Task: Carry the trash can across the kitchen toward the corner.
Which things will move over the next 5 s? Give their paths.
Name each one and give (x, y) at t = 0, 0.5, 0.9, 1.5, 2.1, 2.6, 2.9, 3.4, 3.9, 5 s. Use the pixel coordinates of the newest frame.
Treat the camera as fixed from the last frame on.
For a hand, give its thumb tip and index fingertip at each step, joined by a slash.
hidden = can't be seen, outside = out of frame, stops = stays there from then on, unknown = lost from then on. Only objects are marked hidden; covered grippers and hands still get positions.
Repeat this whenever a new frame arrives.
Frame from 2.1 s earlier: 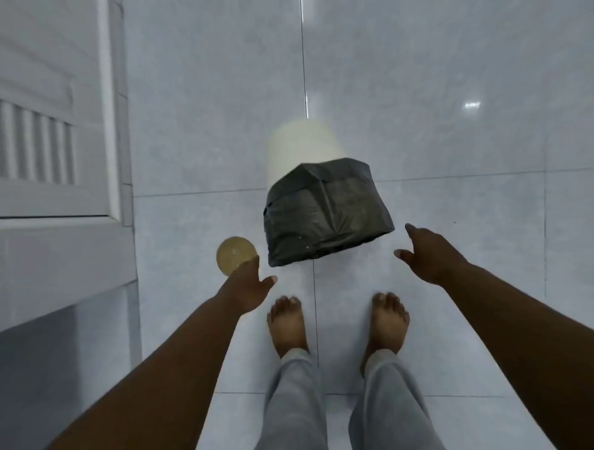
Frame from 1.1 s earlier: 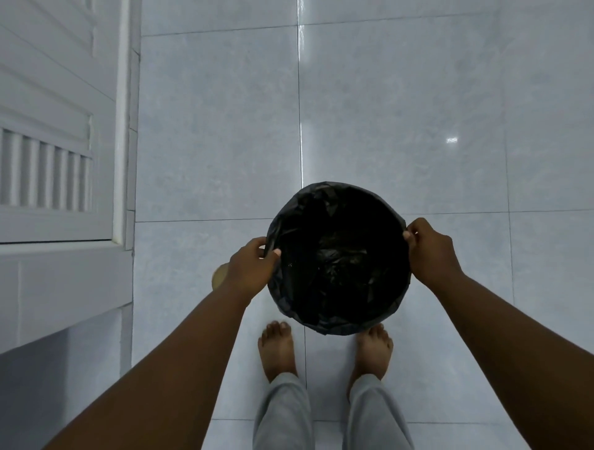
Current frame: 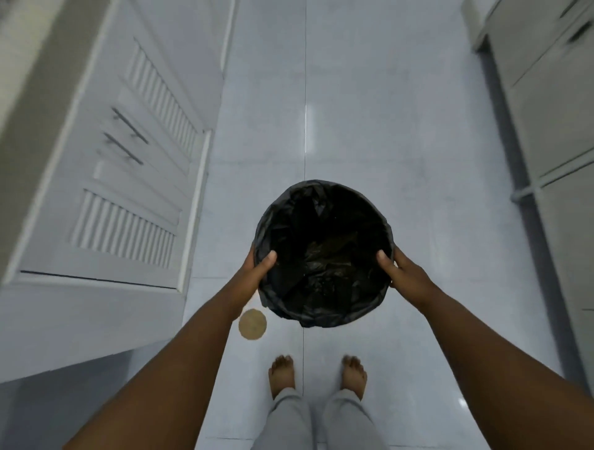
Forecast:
white trash can with black liner: (324, 253) (330, 76) outside outside outside outside outside outside outside outside
left hand: (280, 249)/(271, 233) outside outside outside outside outside outside outside outside outside
right hand: (377, 248)/(376, 235) outside outside outside outside outside outside outside outside outside

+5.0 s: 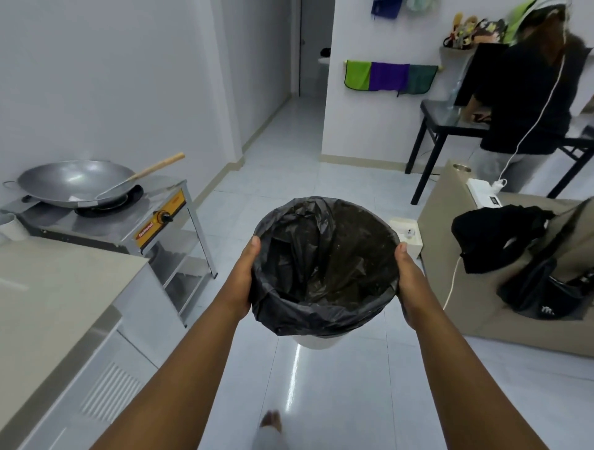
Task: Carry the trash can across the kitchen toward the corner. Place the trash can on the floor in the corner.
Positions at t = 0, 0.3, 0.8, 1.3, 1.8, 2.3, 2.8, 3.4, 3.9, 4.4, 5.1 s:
white trash can with black liner: (324, 270) (320, 208) (325, 154) (330, 123) (307, 104) (275, 93) (243, 93) (218, 103) (218, 138) (229, 195) (230, 206)
left hand: (263, 235)/(285, 238) (274, 181)/(292, 188) (292, 133)/(302, 141) (303, 107)/(310, 115) (284, 94)/(290, 101) (254, 88)/(257, 93) (229, 87)/(223, 96) (204, 96)/(197, 111) (203, 138)/(201, 150) (217, 200)/(220, 208) (218, 211)/(220, 219)
right hand: (400, 240)/(382, 239) (378, 187)/(369, 193) (368, 138)/(362, 150) (361, 109)/(354, 118) (330, 89)/(325, 99) (293, 78)/(289, 89) (252, 77)/(245, 89) (224, 86)/(218, 99) (221, 125)/(217, 135) (233, 185)/(230, 191) (233, 196)/(233, 203)

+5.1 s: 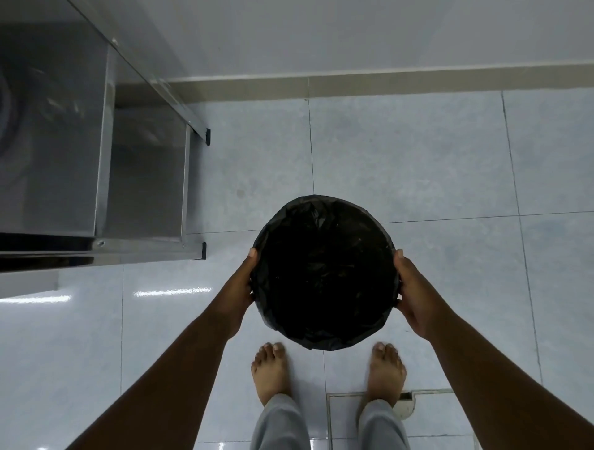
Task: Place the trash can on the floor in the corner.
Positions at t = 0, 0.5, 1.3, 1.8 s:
white trash can with black liner: (324, 272) (325, 269) (319, 110) (322, 81)
left hand: (254, 250)/(267, 247) (256, 300)/(277, 302) (252, 125)/(283, 146) (252, 109)/(272, 139)
right hand: (398, 251)/(378, 247) (394, 304)/(378, 299) (384, 121)/(369, 136) (392, 102)/(382, 125)

